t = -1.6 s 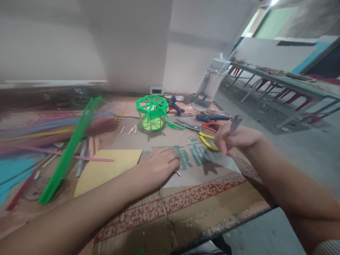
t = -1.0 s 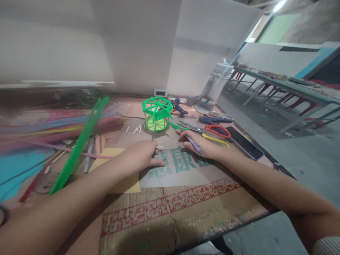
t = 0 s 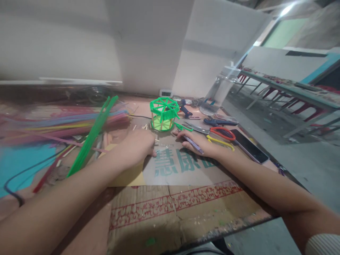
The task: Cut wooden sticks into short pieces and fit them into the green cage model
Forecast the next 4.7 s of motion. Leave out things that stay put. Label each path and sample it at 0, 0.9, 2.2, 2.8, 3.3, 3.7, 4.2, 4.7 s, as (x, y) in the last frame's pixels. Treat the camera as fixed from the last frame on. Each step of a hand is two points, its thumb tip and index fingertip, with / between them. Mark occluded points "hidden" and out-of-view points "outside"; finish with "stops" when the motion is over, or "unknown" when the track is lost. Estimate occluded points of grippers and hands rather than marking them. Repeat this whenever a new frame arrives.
purple pen: (193, 145) (212, 149) (191, 143) (184, 149) (185, 149) stops
thin wooden stick: (157, 140) (157, 135) (169, 140) (168, 143) stops
yellow paper sheet: (125, 174) (118, 171) (106, 168) stops
left hand: (156, 154)/(151, 149) (162, 138)/(155, 145) (166, 168)/(175, 156) (166, 160)/(171, 153) (167, 159)/(169, 157) stops
right hand: (181, 144)/(178, 140) (188, 149)/(185, 152) (178, 141)/(179, 140) (174, 151)/(180, 149) (175, 151)/(180, 151) stops

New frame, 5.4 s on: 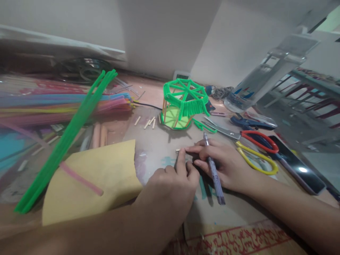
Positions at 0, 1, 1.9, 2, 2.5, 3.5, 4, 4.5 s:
purple pen: (213, 168) (217, 166) (233, 155) (233, 155) (267, 122) (311, 126) (248, 142) (231, 155)
thin wooden stick: (183, 149) (183, 149) (187, 149) (187, 149) (189, 150) (195, 150) (190, 149) hidden
small clear ruler: hidden hidden hidden (188, 153) (191, 153) (197, 154) (192, 154) hidden
right hand: (196, 163)/(194, 163) (201, 162)/(202, 162) (198, 147)/(207, 152) (198, 148)/(207, 152) (248, 121)/(232, 131) outside/(297, 139) (245, 126)/(212, 141) (198, 150)/(206, 149)

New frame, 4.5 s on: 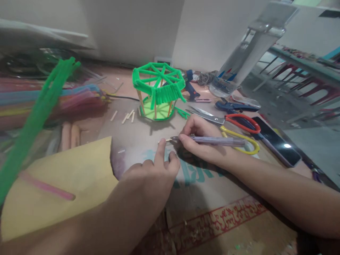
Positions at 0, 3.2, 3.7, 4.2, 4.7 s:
purple pen: (210, 140) (211, 136) (216, 150) (245, 99) (177, 135)
thin wooden stick: hidden (169, 140) (172, 140) (186, 138) hidden
small clear ruler: hidden (171, 146) (185, 152) stops
right hand: (178, 139)/(187, 137) (179, 135)/(189, 136) (187, 130)/(178, 126) (221, 108)/(212, 101) (226, 134)/(216, 118)

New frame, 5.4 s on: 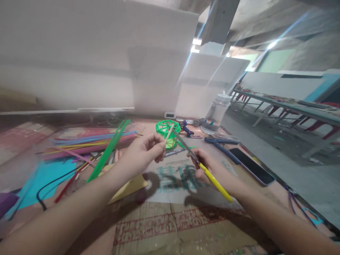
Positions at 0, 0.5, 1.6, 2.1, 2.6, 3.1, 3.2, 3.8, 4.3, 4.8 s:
scissors with red and yellow handles: (201, 165) (196, 169) (195, 171) (194, 172) (195, 180) (197, 183) (196, 182) (201, 189) (213, 167) (205, 148)
thin wooden stick: (168, 135) (179, 144) (180, 145) (176, 145) (172, 157) hidden hidden hidden hidden hidden
left hand: (166, 145)/(163, 148) (171, 152)/(175, 156) (173, 155)/(175, 158) (173, 156)/(167, 158) (178, 170)/(180, 156) (175, 169)/(181, 154) (175, 168)/(180, 154) (179, 182)/(190, 164) (167, 169)/(178, 149) (163, 168)/(175, 154)
right hand: (190, 173)/(188, 159) (192, 178)/(181, 166) (195, 182)/(179, 169) (190, 180)/(184, 176) (191, 195)/(180, 183) (185, 195)/(184, 187) (183, 197)/(183, 186) (186, 208)/(173, 186) (197, 175)/(194, 164) (206, 152)/(205, 143)

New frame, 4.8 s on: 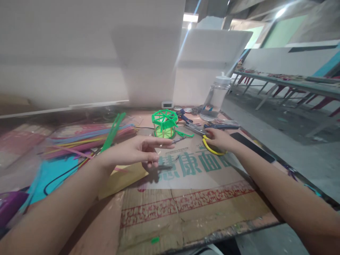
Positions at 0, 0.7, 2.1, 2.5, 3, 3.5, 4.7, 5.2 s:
scissors with red and yellow handles: (205, 135) (210, 133) (210, 133) (204, 135) (205, 135) (201, 147) (202, 148) (196, 152)
thin wooden stick: hidden hidden (174, 146) (164, 136) (170, 141) stops
left hand: (160, 157)/(172, 143) (174, 158)/(173, 122) (173, 150)/(175, 151) (164, 137)/(166, 134) (170, 144)/(172, 146) (168, 143)/(170, 143) (169, 144)/(173, 149) (162, 148)/(173, 149)
right hand: (205, 139)/(204, 130) (191, 141)/(187, 142) (177, 139)/(177, 141) (198, 127)/(194, 126) (208, 140)/(205, 129) (191, 161)/(194, 142) (190, 165)/(192, 141) (187, 172)/(187, 146)

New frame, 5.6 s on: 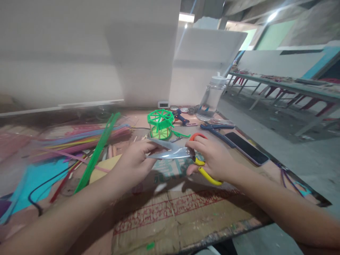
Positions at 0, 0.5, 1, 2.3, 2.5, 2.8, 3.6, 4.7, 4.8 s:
scissors with red and yellow handles: (192, 155) (200, 147) (191, 152) (195, 150) (192, 152) (192, 153) (195, 150) (194, 152) (199, 147)
left hand: (158, 153)/(172, 154) (167, 145)/(167, 148) (161, 150)/(170, 147) (163, 146)/(168, 151) (161, 151)/(168, 152) (159, 152)/(166, 157) (162, 145)/(164, 152) (164, 148)/(167, 149) (166, 147)/(166, 150)
right hand: (185, 177)/(184, 150) (186, 160)/(189, 141) (180, 170)/(183, 146) (183, 165)/(187, 143) (182, 170)/(185, 146) (182, 171)/(184, 148) (183, 163)/(186, 145) (183, 165)/(187, 149) (185, 160)/(188, 143)

